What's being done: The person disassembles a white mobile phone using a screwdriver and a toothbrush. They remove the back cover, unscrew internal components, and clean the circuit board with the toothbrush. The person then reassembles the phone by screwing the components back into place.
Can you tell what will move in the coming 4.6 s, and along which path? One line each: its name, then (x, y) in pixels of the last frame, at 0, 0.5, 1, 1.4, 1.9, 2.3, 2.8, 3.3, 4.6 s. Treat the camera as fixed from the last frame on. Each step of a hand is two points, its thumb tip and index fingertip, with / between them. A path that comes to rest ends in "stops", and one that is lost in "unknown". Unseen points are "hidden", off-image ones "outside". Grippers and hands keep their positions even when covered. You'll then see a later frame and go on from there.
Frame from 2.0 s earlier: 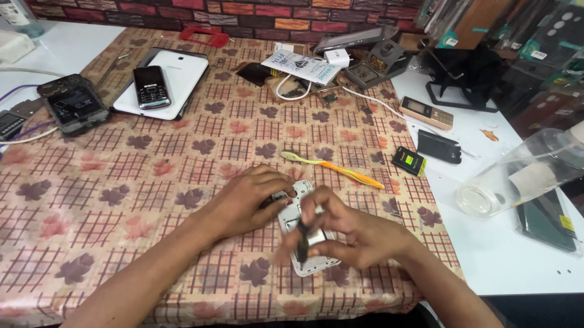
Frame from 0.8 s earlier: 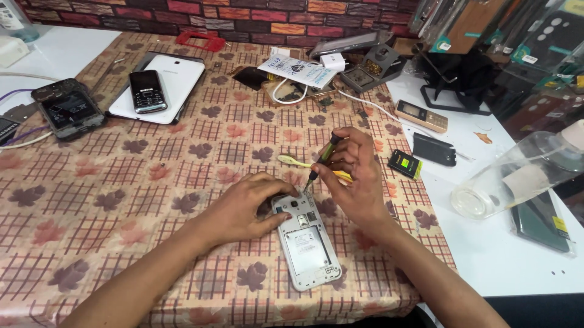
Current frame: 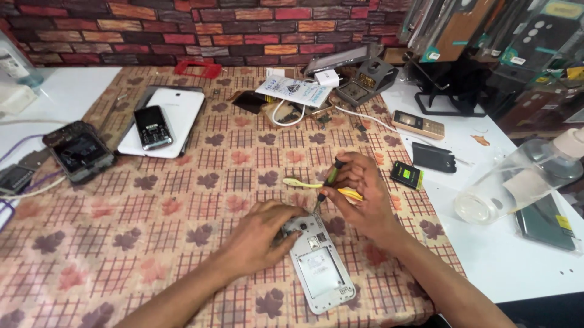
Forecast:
black and green screwdriver: (328, 182) (316, 202) (319, 191) (319, 176) stops
smartphone body: (318, 263) (308, 272) (311, 269) (310, 260) stops
white phone back frame: (318, 263) (308, 272) (311, 269) (310, 260) stops
left hand: (298, 236)/(302, 213) (287, 251)/(290, 218) (288, 246)/(295, 217) (293, 229)/(298, 197) (295, 208)/(294, 206) (298, 210)/(297, 207) stops
right hand: (325, 190)/(341, 156) (311, 215)/(322, 182) (314, 209)/(322, 168) (310, 190)/(326, 146) (304, 194)/(322, 148) (305, 193)/(324, 149) (319, 182)/(332, 155) (319, 184)/(335, 152) (311, 196)/(328, 150)

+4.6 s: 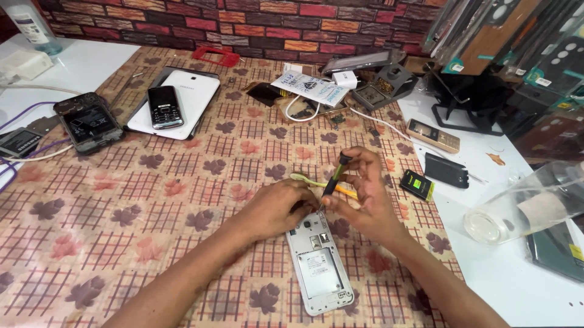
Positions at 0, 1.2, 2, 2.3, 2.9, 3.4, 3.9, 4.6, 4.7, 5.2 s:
black and green screwdriver: (335, 179) (342, 172) (334, 201) (318, 244) (311, 270) (313, 271) (314, 272) (315, 268) (313, 256) (324, 268)
left hand: (308, 211)/(311, 209) (317, 212)/(321, 205) (313, 206)/(317, 201) (307, 202)/(318, 187) (309, 207)/(318, 194) (308, 208)/(317, 196) (310, 208)/(318, 197) (315, 218)/(317, 204) stops
right hand: (325, 198)/(346, 152) (340, 185)/(353, 146) (330, 219)/(338, 167) (319, 267)/(319, 217) (316, 298)/(310, 252) (318, 299)/(311, 255) (316, 303)/(314, 258) (322, 288)/(320, 252) (310, 276)/(314, 232) (326, 280)/(333, 245)

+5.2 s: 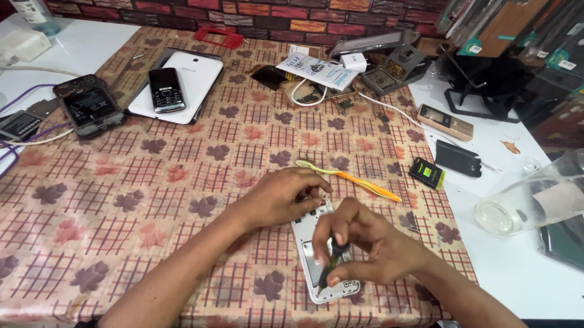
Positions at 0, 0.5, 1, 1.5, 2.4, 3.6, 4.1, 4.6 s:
black and green screwdriver: (332, 261) (331, 276) (332, 269) (331, 257) (333, 264) (330, 271) (348, 261) (344, 249)
left hand: (322, 206)/(325, 193) (303, 238)/(320, 208) (292, 289)/(305, 276) (303, 300)/(314, 279) (310, 297)/(328, 277) (309, 292)/(336, 266) (309, 305)/(328, 281) (306, 294)/(315, 281)
right hand: (333, 274)/(342, 238) (323, 297)/(320, 262) (335, 284)/(333, 258) (343, 273)/(344, 237) (341, 283)/(342, 254) (342, 304)/(337, 267) (352, 273)/(355, 254) (348, 258)/(346, 230)

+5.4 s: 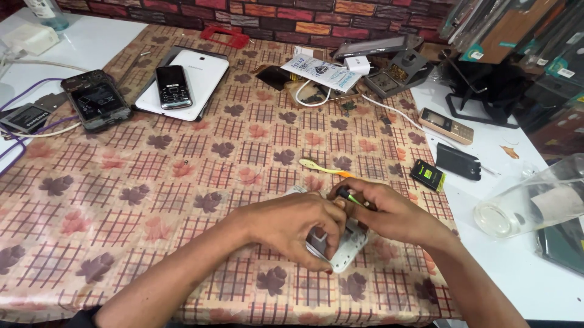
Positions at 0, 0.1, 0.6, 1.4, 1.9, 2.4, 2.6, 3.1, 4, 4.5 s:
black and green screwdriver: (356, 200) (359, 195) (369, 179) (357, 181) (356, 191) (330, 196) (325, 217) (312, 278) (314, 280) (318, 263)
smartphone body: (328, 232) (323, 222) (318, 164) (316, 168) (310, 185) (303, 203) (301, 207) (293, 209) (290, 216) (292, 208)
white phone back frame: (328, 232) (323, 222) (318, 164) (316, 168) (310, 185) (303, 203) (300, 208) (292, 209) (288, 217) (291, 209)
left hand: (322, 272)/(322, 257) (324, 265)/(320, 250) (300, 195)/(316, 197) (310, 162)/(337, 152) (307, 184)/(316, 128) (291, 219)/(289, 153) (287, 221)/(287, 169) (283, 221)/(283, 168) (282, 231)/(286, 176) (279, 219)/(300, 160)
right hand: (345, 210)/(330, 200) (346, 217)/(331, 200) (350, 185)/(358, 173) (353, 186)/(351, 180) (332, 215)/(329, 201) (320, 251)/(317, 182) (314, 257)/(299, 208) (316, 257)/(285, 247) (311, 267)/(296, 277) (315, 254)/(305, 261)

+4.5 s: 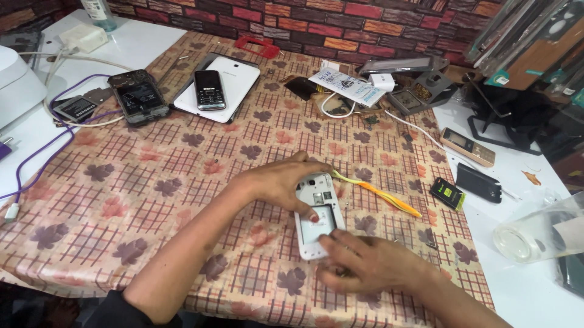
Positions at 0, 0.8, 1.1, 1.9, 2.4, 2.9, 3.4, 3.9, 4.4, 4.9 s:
black and green screwdriver: (341, 272) (360, 257) (355, 265) (405, 194) (423, 170) (415, 174) (407, 177) (400, 180) stops
yellow and orange toothbrush: (371, 188) (371, 188) (371, 188) (371, 188) (371, 188) (371, 188) (372, 188) (368, 204) (361, 209) (360, 208)
smartphone body: (318, 216) (329, 227) (327, 229) (321, 218) (328, 223) (316, 245) (314, 247) (316, 240) stops
white phone back frame: (318, 216) (329, 227) (327, 229) (352, 176) (417, 150) (413, 162) stops
left hand: (305, 225)/(329, 171) (308, 246)/(317, 230) (310, 250)/(319, 238) (326, 179)/(337, 165) (319, 221)/(322, 162) (311, 241)/(347, 190) (296, 240)/(333, 184) (303, 233)/(335, 163) stops
right hand: (337, 264)/(328, 269) (357, 257)/(338, 229) (346, 264)/(339, 244) (376, 197)/(370, 182) (398, 176)/(407, 162) (403, 183)/(400, 155) (376, 204)/(367, 186) (382, 214)/(369, 200) (369, 216)/(355, 210) (368, 214)/(354, 207)

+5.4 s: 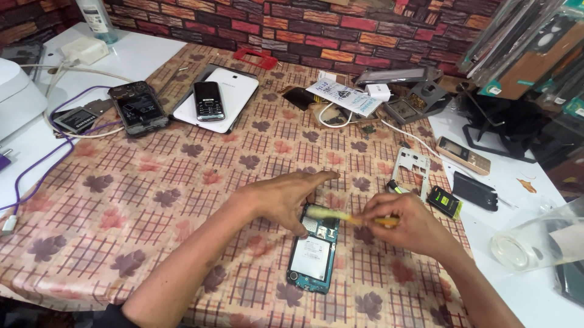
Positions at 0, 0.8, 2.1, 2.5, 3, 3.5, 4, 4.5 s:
yellow and orange toothbrush: (360, 220) (367, 231) (382, 220) (383, 216) (379, 229) (364, 223) (375, 198) (369, 211)
phone circuit board: (319, 227) (319, 227) (319, 227) (319, 227) (319, 227) (319, 227) (318, 205) (315, 217)
left hand: (299, 244)/(328, 174) (291, 206)/(313, 207) (302, 239)/(308, 204) (301, 239)/(309, 204) (301, 237)/(305, 205) (300, 239)/(307, 206) (314, 218)/(316, 202) (297, 203)/(312, 207)
right hand: (370, 227)/(355, 220) (373, 240)/(359, 234) (393, 231)/(381, 223) (395, 226)/(384, 217) (391, 236)/(380, 232) (372, 232)/(363, 227) (385, 208)/(376, 195) (378, 220)/(367, 209)

